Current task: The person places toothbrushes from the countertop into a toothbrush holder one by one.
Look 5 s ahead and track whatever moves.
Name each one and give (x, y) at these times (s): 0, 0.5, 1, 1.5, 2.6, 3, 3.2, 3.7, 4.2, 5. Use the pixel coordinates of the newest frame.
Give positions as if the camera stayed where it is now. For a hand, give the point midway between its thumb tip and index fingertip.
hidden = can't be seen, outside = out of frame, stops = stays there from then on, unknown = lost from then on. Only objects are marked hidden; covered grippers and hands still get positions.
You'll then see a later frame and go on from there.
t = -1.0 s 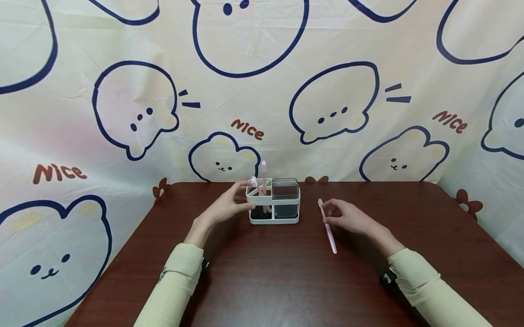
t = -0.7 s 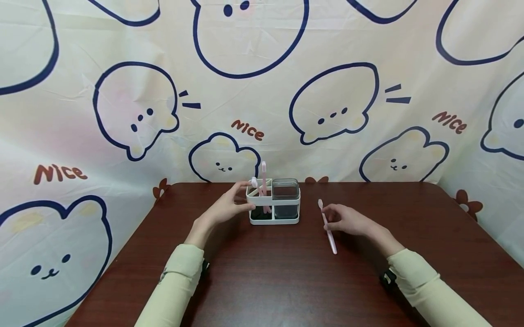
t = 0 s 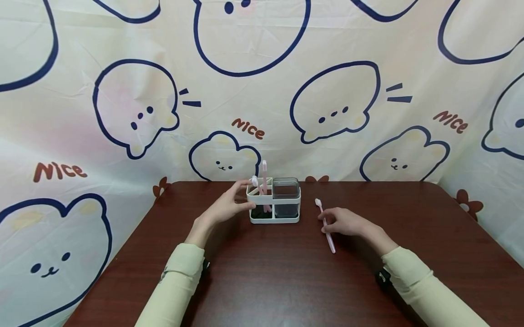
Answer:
pink toothbrush: (326, 226) (327, 219) (327, 210) (324, 198) (308, 178) (293, 168) (286, 162) (278, 158) (275, 159) (271, 169)
right hand: (315, 225) (317, 216) (317, 206) (315, 196) (299, 181) (284, 172) (278, 165) (270, 161) (265, 162) (263, 171)

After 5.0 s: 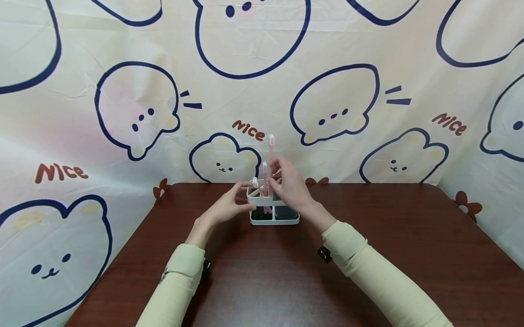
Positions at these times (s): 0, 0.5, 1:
pink toothbrush: (271, 170) (270, 180) (269, 193)

